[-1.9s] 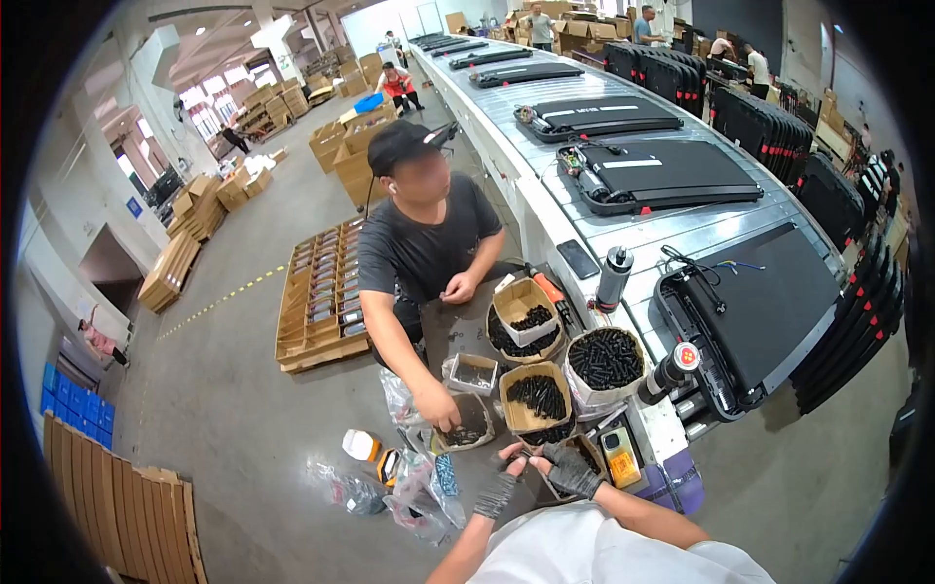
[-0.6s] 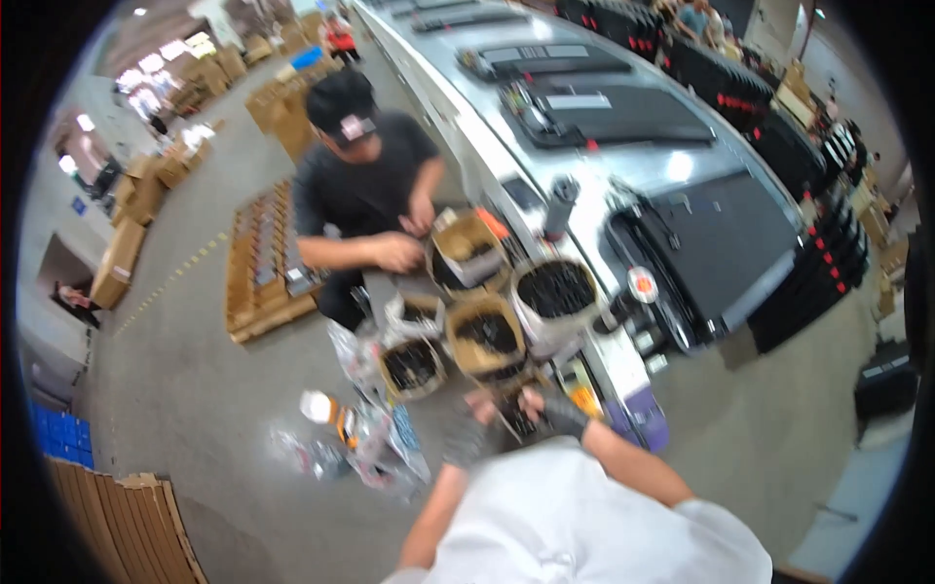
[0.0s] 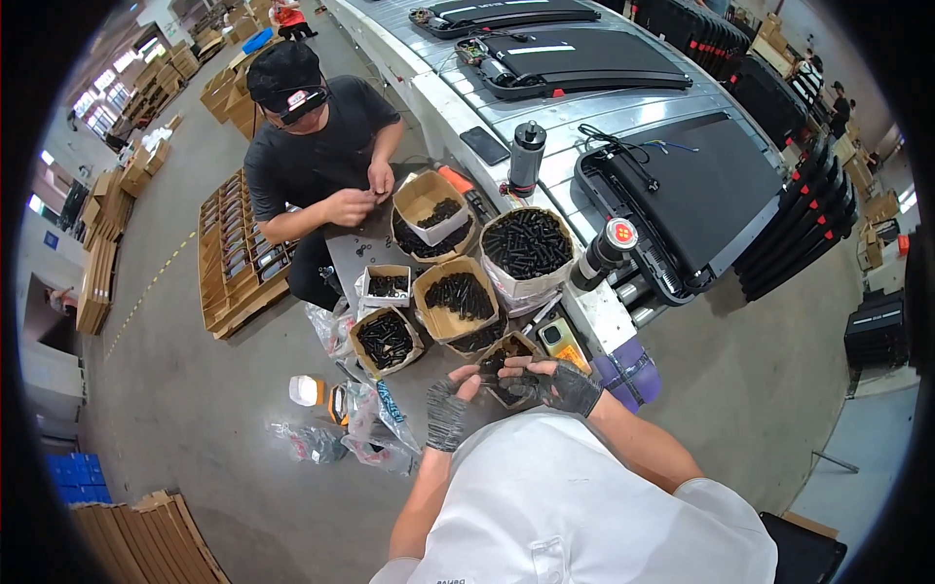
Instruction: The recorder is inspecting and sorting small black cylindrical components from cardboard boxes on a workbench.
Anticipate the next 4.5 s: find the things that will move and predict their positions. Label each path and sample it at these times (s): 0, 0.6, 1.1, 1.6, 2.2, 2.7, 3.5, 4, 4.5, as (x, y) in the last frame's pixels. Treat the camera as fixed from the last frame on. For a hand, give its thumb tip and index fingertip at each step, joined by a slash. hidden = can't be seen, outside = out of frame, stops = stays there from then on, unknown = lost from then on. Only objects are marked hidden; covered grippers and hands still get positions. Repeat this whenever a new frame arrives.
left hand: (477, 378)/(479, 370) (494, 376)/(501, 371) (491, 371)/(500, 367) (475, 368)/(480, 360) stops
right hand: (533, 360)/(510, 362) (517, 366)/(512, 365) (510, 368)/(506, 361) (533, 365)/(514, 362) (535, 373)/(522, 364) (537, 370)/(522, 359) (527, 364)/(519, 364) (512, 364)/(510, 362) (501, 368)/(506, 362)

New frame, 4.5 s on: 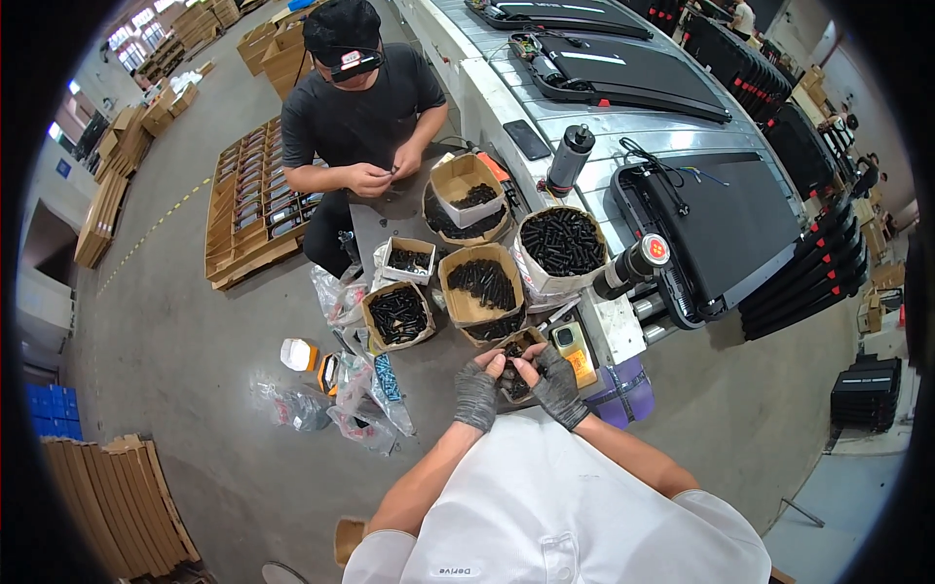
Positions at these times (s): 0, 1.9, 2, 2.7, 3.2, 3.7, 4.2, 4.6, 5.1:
left hand: (500, 357)/(501, 351) (510, 368)/(516, 362) (498, 366)/(505, 359) (502, 362)/(505, 354) (494, 357)/(495, 349) stops
right hand: (518, 362)/(524, 357) (525, 371)/(524, 359) (553, 347)/(537, 346) (556, 371)/(532, 343) (542, 368)/(529, 346) (528, 365)/(520, 346) (521, 363)/(518, 348) (538, 363)/(524, 348) (533, 361)/(525, 352)

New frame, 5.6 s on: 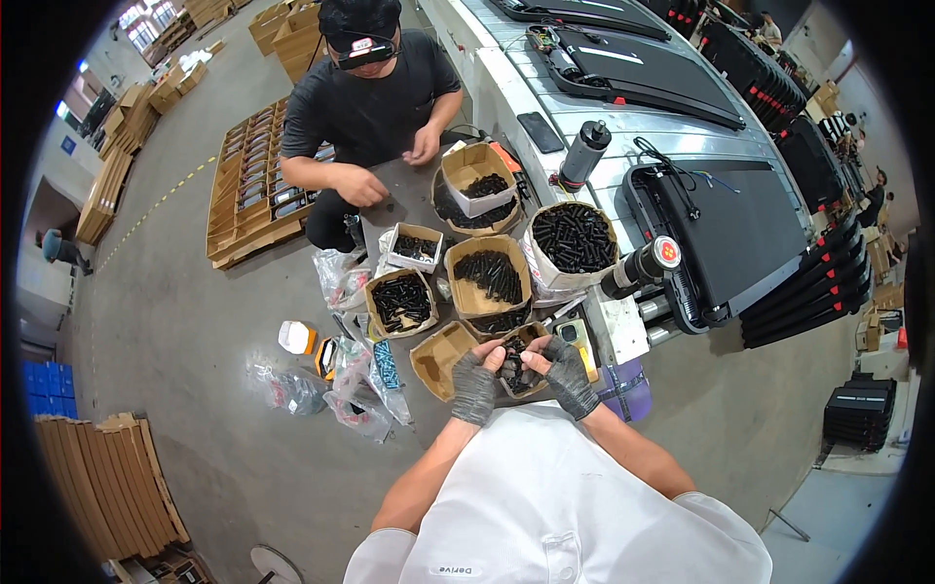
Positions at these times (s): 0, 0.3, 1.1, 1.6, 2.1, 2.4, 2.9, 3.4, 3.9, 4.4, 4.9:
handful of small black bolts: (513, 355) (514, 354) (510, 356) (505, 349) (481, 275) (476, 273) hidden hidden hidden hidden hidden
handful of small black bolts: hidden hidden hidden hidden hidden hidden hidden (407, 299) (398, 309) (462, 352) (496, 346)
left hand: (502, 350)/(503, 343) (501, 350)/(505, 345) (496, 350)/(501, 343) (496, 350)/(499, 342) (421, 374)/(425, 369) (417, 386)/(420, 380) (407, 362)/(405, 355) (415, 321)/(418, 313) (410, 323)/(406, 320) (477, 348)/(473, 340) (497, 351)/(495, 338)
right hand: (526, 355)/(529, 350) (526, 356)/(529, 351) (534, 364)/(531, 350) (513, 349)/(511, 340) (483, 282)/(482, 275) (478, 280)/(476, 274) (481, 274)/(480, 266) (537, 373)/(537, 368) (514, 377)/(515, 371) (477, 348)/(471, 344) (516, 338)/(509, 340)

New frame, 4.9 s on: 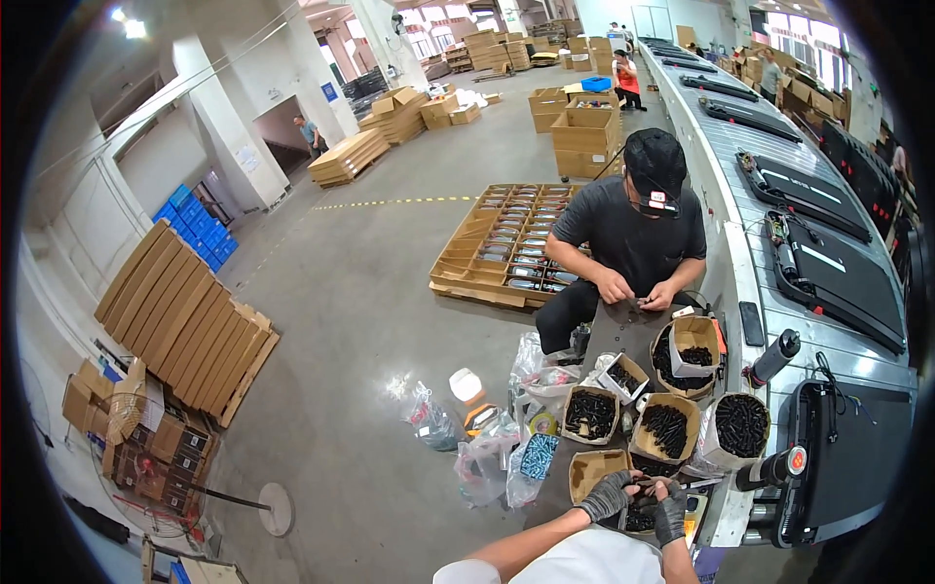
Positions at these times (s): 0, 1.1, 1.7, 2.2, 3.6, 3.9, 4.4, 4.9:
handful of small black bolts: (640, 483) (640, 490) (641, 489) (640, 500) (604, 501) (606, 507) (614, 499) (618, 498)
left hand: (639, 488)/(642, 477) (639, 482)/(640, 480) (640, 488)/(642, 483) (642, 498)/(644, 493) (610, 500)/(611, 496) (611, 507)/(614, 503) (622, 495)/(625, 494) (627, 497)/(626, 490)
right hand: (658, 485)/(652, 484) (642, 495)/(650, 490) (644, 493)/(647, 489) (649, 499)/(651, 494) (632, 519)/(639, 493) (631, 518)/(629, 511) (646, 495)/(639, 495) (653, 505)/(645, 503)

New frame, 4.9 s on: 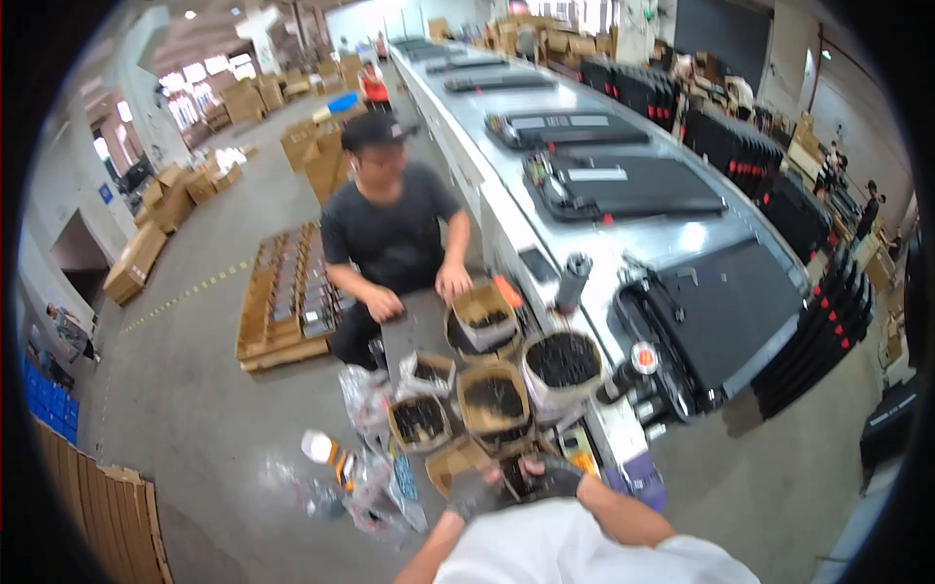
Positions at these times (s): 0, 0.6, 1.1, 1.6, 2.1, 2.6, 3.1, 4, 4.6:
handful of small black bolts: (492, 474) (508, 463) (513, 455) (510, 457) (503, 458) (506, 457) (508, 463) stops

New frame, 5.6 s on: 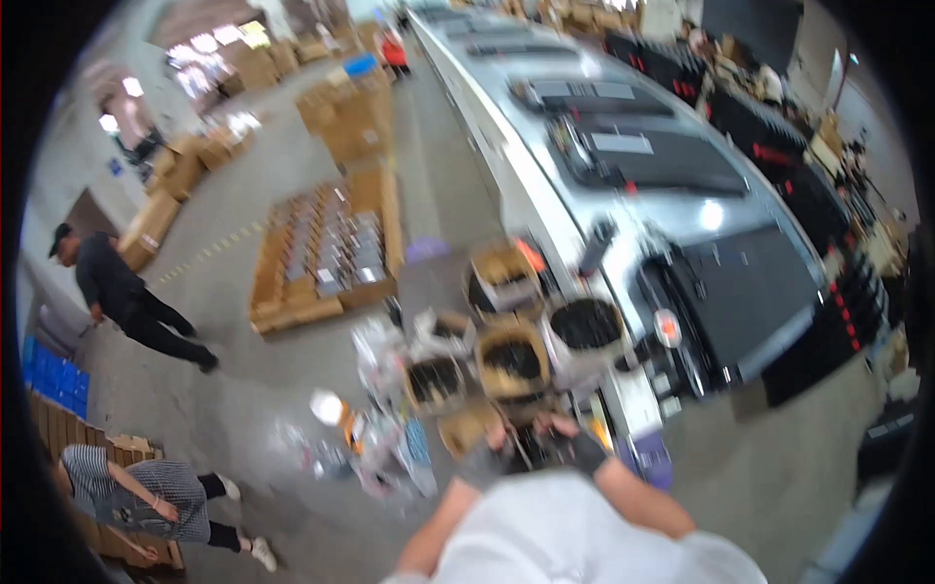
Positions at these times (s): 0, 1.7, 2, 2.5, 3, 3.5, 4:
handful of small black bolts: (513, 432) (533, 435) (533, 437) (528, 435) (496, 447) (497, 450) (515, 430)
left hand: (499, 431)/(504, 427) (522, 435)/(527, 433) (525, 436)/(531, 436) (517, 433)/(523, 435) (491, 438)/(500, 436) (491, 443)/(500, 438) (506, 427)/(512, 421)
right hand: (560, 421)/(546, 417) (552, 430)/(545, 426) (545, 432)/(541, 431) (550, 424)/(544, 425) (540, 439)/(540, 433) (531, 436)/(532, 432) (529, 433)/(530, 438)

